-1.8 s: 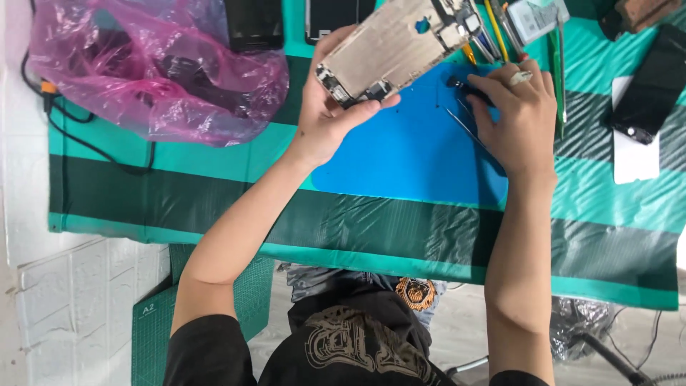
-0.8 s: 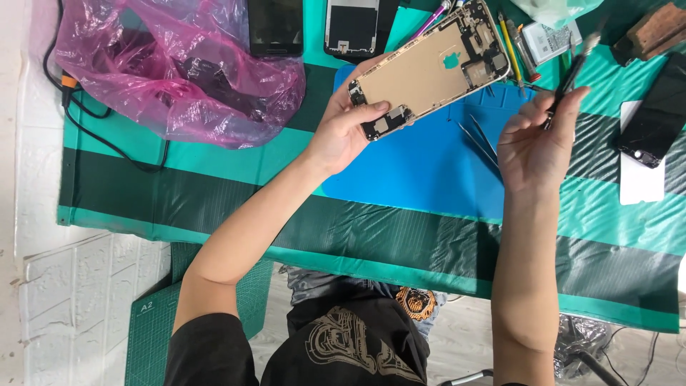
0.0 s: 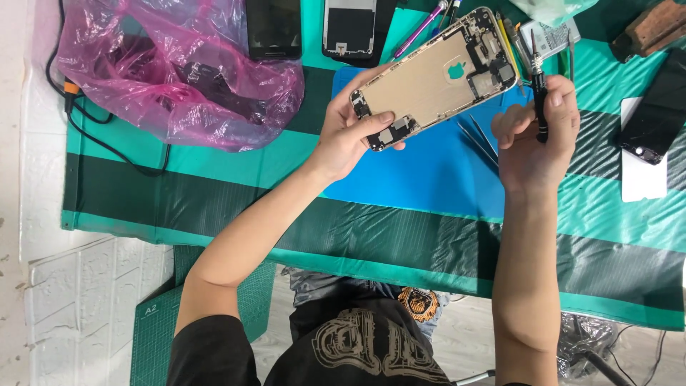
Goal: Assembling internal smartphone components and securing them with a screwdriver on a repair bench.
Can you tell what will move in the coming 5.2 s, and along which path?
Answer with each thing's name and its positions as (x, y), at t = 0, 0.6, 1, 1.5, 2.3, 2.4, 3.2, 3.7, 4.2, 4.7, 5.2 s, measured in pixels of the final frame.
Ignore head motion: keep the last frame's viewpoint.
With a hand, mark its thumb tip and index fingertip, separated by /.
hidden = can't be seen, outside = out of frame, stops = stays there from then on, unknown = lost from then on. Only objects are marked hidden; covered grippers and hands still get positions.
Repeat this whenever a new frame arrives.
gold phone back housing: (434, 80) (433, 79) (435, 85) (433, 89) (354, 36) (330, 29) (276, 15) (292, 17) (372, 40) (431, 109) (435, 118)
black precision screwdriver: (539, 91) (547, 88) (559, 83) (543, 100) (557, 84) (566, 79) (483, 102) (475, 100) (476, 101) hidden hidden
left hand: (391, 118)/(392, 69) (391, 118)/(391, 70) (398, 118)/(396, 72) (409, 128)/(399, 86) (354, 78)/(322, 38) (335, 68)/(300, 29) (286, 49)/(251, 23) (299, 52)/(268, 24) (360, 90)/(329, 20) (394, 158)/(402, 71) (392, 164)/(414, 79)
right hand: (553, 96)/(545, 86) (560, 99)/(548, 82) (565, 101)/(549, 85) (556, 111)/(548, 96) (548, 98)/(566, 92) (552, 94)/(575, 89) (472, 94)/(476, 90) (468, 98)/(467, 81) (469, 99)/(466, 82) (476, 100)/(473, 105) (472, 95)/(471, 99)

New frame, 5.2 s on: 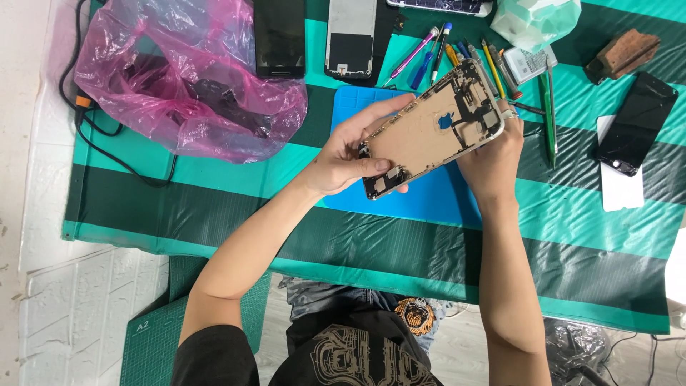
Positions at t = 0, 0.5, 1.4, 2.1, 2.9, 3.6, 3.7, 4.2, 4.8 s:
gold phone back housing: (431, 130) (431, 131) (411, 173) (396, 172) stops
black precision screwdriver: hidden hidden (532, 111) (527, 109) (529, 112) (528, 113) (527, 111) (524, 110) (515, 113)
silver-backed display panel: (350, 30) (350, 30) (350, 30) (350, 30) (324, 10) (295, 7) (297, 11) (294, 7) (294, 7)
left hand: (393, 170)/(412, 94) (392, 172)/(412, 99) (409, 162)/(422, 151) (342, 78)/(342, 76) (296, 44)/(299, 49) (268, 43)/(272, 47) (275, 49)/(274, 54) (310, 48)/(311, 44) (379, 51)/(353, 24)
right hand: (463, 111)/(462, 115) (462, 120)/(463, 123) (525, 98)/(524, 91) (522, 99)/(519, 89) (521, 100)/(520, 90) (519, 100)/(518, 93) (517, 100)/(516, 92) (515, 97)/(515, 91) (503, 98)/(501, 93)

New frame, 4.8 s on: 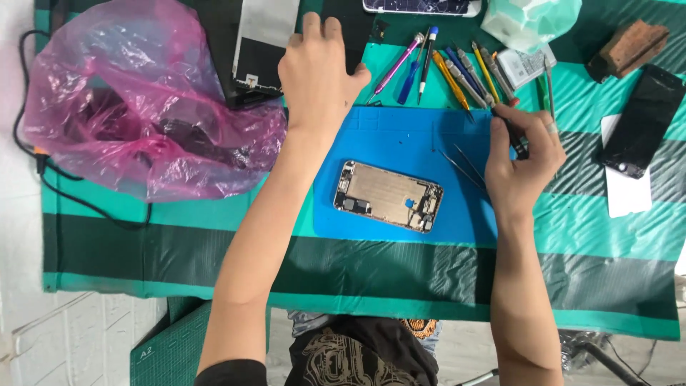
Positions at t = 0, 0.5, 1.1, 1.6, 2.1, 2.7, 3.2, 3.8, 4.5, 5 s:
black precision screwdriver: (512, 132) (492, 137) (496, 140) (486, 146) (488, 145) (498, 140) (496, 143) (495, 143) (515, 170) (520, 160)
black glass screen panel: (354, 38) outside outside outside outside (264, 2) outside (284, 3) (297, 45) (297, 45)
left hand: (361, 63)/(328, 39) (331, 52)/(313, 41) (315, 33)/(309, 37) (299, 32)/(311, 24) (254, 4)/outside (260, 15)/outside (334, 55)/(328, 66) (327, 60)/(331, 54) (347, 63)/(328, 46) (369, 51)/(376, 53)
right hand: (499, 115)/(496, 110) (485, 125)/(484, 124) (492, 134)/(492, 133) (483, 141)/(485, 139) (483, 139)/(486, 136) (492, 133)/(496, 131) (490, 136)/(493, 134) (490, 129)/(489, 129) (505, 154)/(505, 150) (507, 141)/(506, 138)

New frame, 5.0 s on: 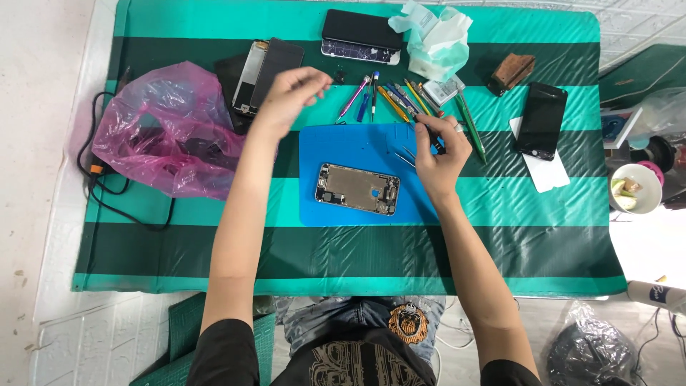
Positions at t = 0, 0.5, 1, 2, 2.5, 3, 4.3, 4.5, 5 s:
black precision screwdriver: (431, 133) (400, 148) (396, 161) (391, 166) (391, 168) (389, 167) (386, 165) (387, 165) (405, 153)
left hand: (324, 80)/(331, 82) (339, 140)/(343, 134) (346, 155)/(348, 153) (346, 158)/(346, 158) (347, 158)/(347, 159) (348, 157)/(347, 159) (346, 157)/(349, 150) (344, 154)/(348, 151) (337, 133)/(350, 125)
right hand: (419, 122)/(418, 119) (395, 146)/(391, 141) (388, 160)/(386, 156) (388, 167)/(384, 166) (386, 168)/(381, 168) (383, 168)/(379, 169) (383, 164)/(378, 164) (383, 163)/(378, 164) (405, 152)/(398, 150)

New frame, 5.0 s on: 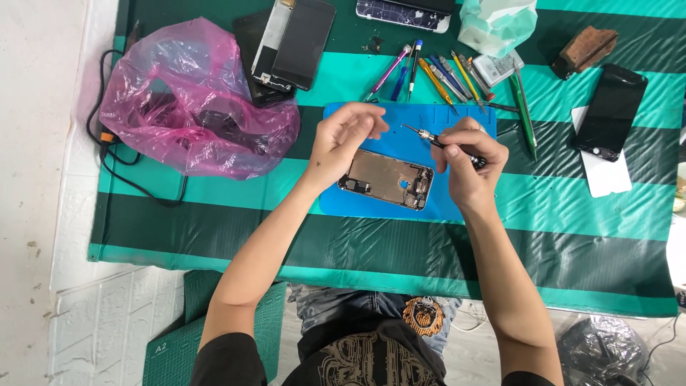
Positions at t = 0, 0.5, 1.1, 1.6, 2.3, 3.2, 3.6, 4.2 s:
gold phone back housing: (386, 179) (386, 179) (386, 179) (386, 179) (386, 179) (394, 149) (398, 144) (398, 141)
black precision screwdriver: (448, 147) (433, 152) (439, 138) (451, 137) (459, 135) (462, 135) (471, 135) (412, 147)
left hand: (372, 120)/(388, 110) (383, 137)/(389, 130) (353, 106)/(365, 101) (318, 86)/(335, 87) (274, 84)/(302, 95) (364, 151)/(384, 122) (368, 151)/(383, 119) (373, 159)/(388, 114)
right hand: (448, 146)/(440, 142) (430, 150)/(423, 148) (438, 132)/(429, 133) (466, 119)/(454, 146) (486, 115)/(459, 133) (493, 116)/(461, 135) (504, 120)/(473, 131) (426, 132)/(418, 146)

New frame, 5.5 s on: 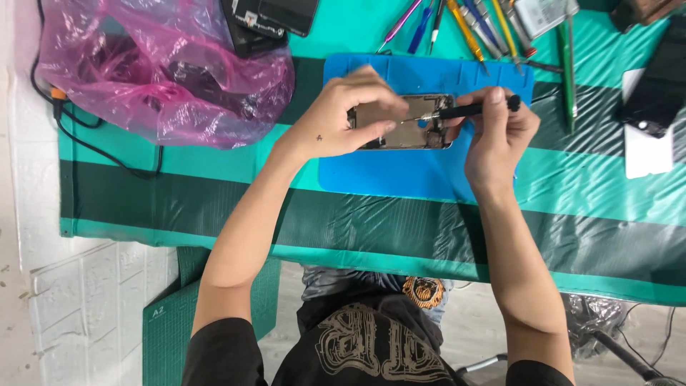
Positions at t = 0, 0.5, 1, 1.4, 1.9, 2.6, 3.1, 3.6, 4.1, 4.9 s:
black precision screwdriver: (459, 112) (469, 111) (467, 111) (462, 113) (469, 132) (458, 138) (448, 141) (444, 143) (442, 152) (441, 151)
left hand: (396, 124)/(405, 114) (401, 128)/(417, 126) (402, 127)/(414, 129) (401, 123)/(411, 125) (394, 120)/(402, 118) (391, 121)/(398, 116) (390, 110)/(399, 107) (386, 106)/(393, 102) (391, 119)/(399, 120) (393, 117)/(401, 120)
right hand: (496, 91)/(463, 106) (504, 90)/(464, 101) (501, 92)/(461, 104) (499, 94)/(464, 105) (500, 126)/(464, 130) (490, 147)/(458, 140) (474, 156)/(448, 141) (434, 139)/(436, 140) (428, 142)/(434, 141) (431, 140)/(432, 144)

